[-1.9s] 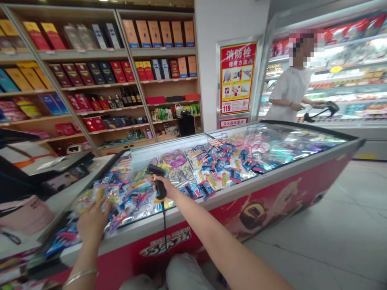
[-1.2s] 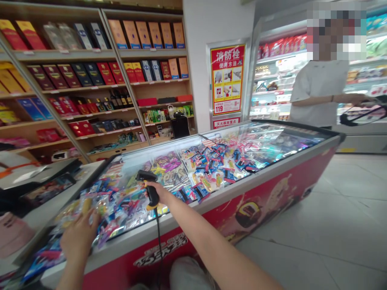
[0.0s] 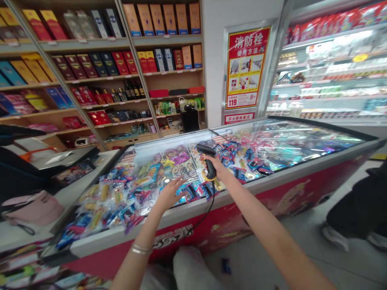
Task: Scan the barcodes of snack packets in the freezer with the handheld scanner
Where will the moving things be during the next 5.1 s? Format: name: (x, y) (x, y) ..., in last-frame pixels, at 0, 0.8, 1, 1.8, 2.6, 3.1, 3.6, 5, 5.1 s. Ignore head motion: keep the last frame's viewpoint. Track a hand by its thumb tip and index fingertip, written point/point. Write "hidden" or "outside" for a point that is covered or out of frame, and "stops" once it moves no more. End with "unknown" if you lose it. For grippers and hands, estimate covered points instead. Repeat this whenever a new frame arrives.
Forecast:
black and yellow barcode scanner: (209, 161) (218, 163) (218, 163) (219, 165) (219, 165) (218, 165) (218, 162) (156, 179) (156, 179)
left hand: (184, 191)/(186, 181) (190, 156)/(186, 148) (190, 160)/(184, 150) unknown
right hand: (203, 157)/(204, 157) (219, 156)/(214, 163) (217, 156)/(212, 163) (218, 158)/(213, 164) (218, 159)/(212, 164) (217, 159)/(212, 165) (218, 157)/(213, 162) (151, 176)/(151, 180) (151, 176)/(151, 180)

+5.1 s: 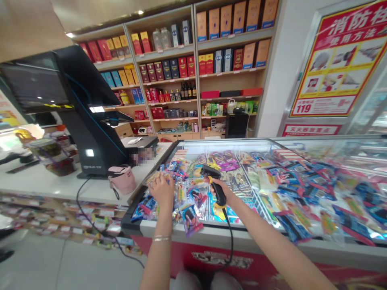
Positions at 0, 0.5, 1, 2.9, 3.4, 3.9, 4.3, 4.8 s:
black and yellow barcode scanner: (216, 184) (216, 183) (269, 188) (313, 176) (314, 177) (315, 177) (333, 173) (261, 192)
clear packet with yellow snack: hidden hidden hidden (259, 164) (251, 166) (249, 163) (247, 161) (172, 186)
left hand: (169, 177)/(164, 173) (167, 177)/(165, 178) (198, 165)/(192, 162) (266, 168)/(257, 162) (257, 168)/(248, 163) unknown
right hand: (211, 179)/(209, 182) (212, 177)/(210, 181) (264, 177)/(259, 179) (308, 169)/(302, 175) (309, 171)/(302, 177) (308, 170)/(300, 176) (326, 164)/(315, 165) (260, 183)/(255, 190)

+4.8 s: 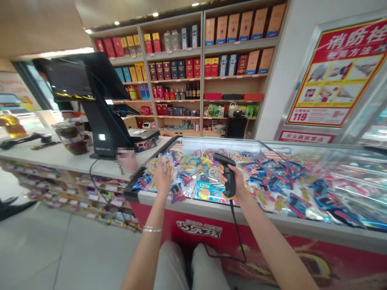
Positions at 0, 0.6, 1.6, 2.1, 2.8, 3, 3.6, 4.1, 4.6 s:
black and yellow barcode scanner: (228, 172) (205, 178) (207, 178) (207, 179) (260, 180) (287, 178) (301, 179) (300, 180) (299, 183)
blue and pink snack packet: hidden hidden hidden hidden hidden hidden (260, 168) (254, 163) (252, 160)
left hand: (171, 167)/(160, 157) (180, 191)/(169, 174) (169, 166)/(161, 159) (162, 166)/(157, 161) (182, 159)/(177, 153) (213, 156)/(207, 149) (260, 173)/(259, 162) (255, 167)/(254, 158) (256, 163)/(249, 154)
right hand: (228, 166)/(224, 171) (204, 171)/(201, 177) (207, 174)/(204, 178) (204, 173)/(202, 178) (258, 174)/(256, 179) (286, 173)/(283, 177) (299, 173)/(297, 177) (299, 174)/(294, 178) (298, 176)/(292, 183)

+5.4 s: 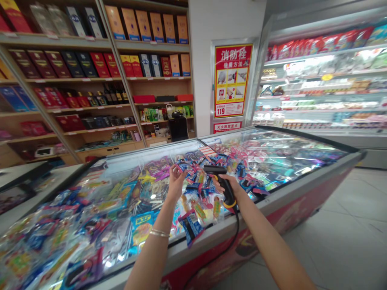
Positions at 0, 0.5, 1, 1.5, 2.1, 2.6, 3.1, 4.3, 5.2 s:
black and yellow barcode scanner: (223, 182) (223, 182) (222, 181) (207, 188) (125, 229) (124, 225) (120, 228) (226, 190) (224, 194)
blue and pink snack packet: (182, 168) (181, 169) (180, 167) (103, 202) outside (3, 286) hidden hidden hidden
blue and pink snack packet: hidden hidden hidden hidden hidden hidden hidden (190, 184) (187, 174)
left hand: (186, 171)/(178, 166) (185, 171)/(177, 166) (184, 169)/(177, 166) (103, 204)/(102, 198) (11, 272)/outside (15, 278)/outside (34, 269)/(6, 268) (196, 186)/(186, 188) (188, 179)/(183, 170)
right hand: (219, 176)/(219, 183) (219, 176)/(219, 184) (219, 176)/(218, 183) (204, 181)/(203, 187) (119, 221)/(119, 231) (118, 219)/(116, 229) (115, 219)/(110, 229) (224, 183)/(217, 187) (220, 187)/(218, 197)

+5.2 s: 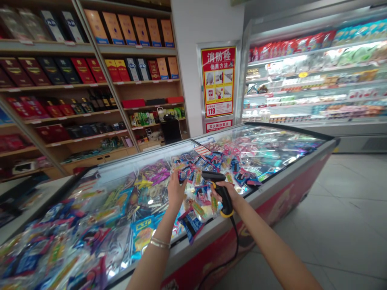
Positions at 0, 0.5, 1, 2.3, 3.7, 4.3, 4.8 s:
black and yellow barcode scanner: (221, 189) (221, 190) (221, 191) (114, 250) (117, 249) (152, 226) (202, 169)
blue and pink snack packet: (184, 175) (183, 175) (183, 175) outside hidden hidden hidden
left hand: (185, 179)/(180, 170) (183, 179)/(179, 171) (183, 179)/(179, 171) (38, 288)/(13, 288) (52, 280)/(42, 272) (97, 241)/(86, 232) (176, 177)/(175, 170)
right hand: (216, 183)/(216, 193) (216, 184)/(216, 194) (216, 184)/(215, 193) (107, 240)/(97, 259) (110, 239)/(104, 256) (147, 216)/(143, 219) (196, 164)/(196, 167)

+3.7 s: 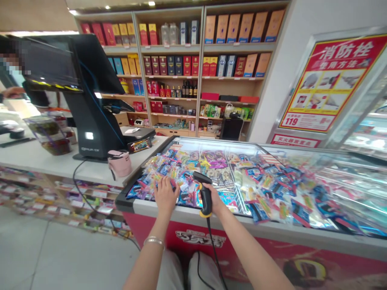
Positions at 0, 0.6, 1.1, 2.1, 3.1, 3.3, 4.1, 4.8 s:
black and yellow barcode scanner: (206, 191) (233, 192) (283, 174) (286, 177) (284, 180) (284, 180) (286, 179) (273, 176)
blue and pink snack packet: hidden hidden (254, 168) (249, 173) (245, 161) (245, 161) (245, 161) (205, 169)
left hand: (176, 184)/(171, 178) (200, 180)/(193, 171) (248, 169)/(247, 163) (248, 177)/(245, 170) (241, 163)/(242, 153) (241, 163)/(242, 153) (241, 164)/(242, 154) (207, 173)/(202, 163)
right hand: (202, 183)/(199, 190) (232, 183)/(227, 183) (278, 168)/(276, 170) (282, 170)/(279, 174) (288, 180)/(274, 175) (288, 180)/(274, 174) (291, 180)/(274, 174) (276, 174)/(266, 175)

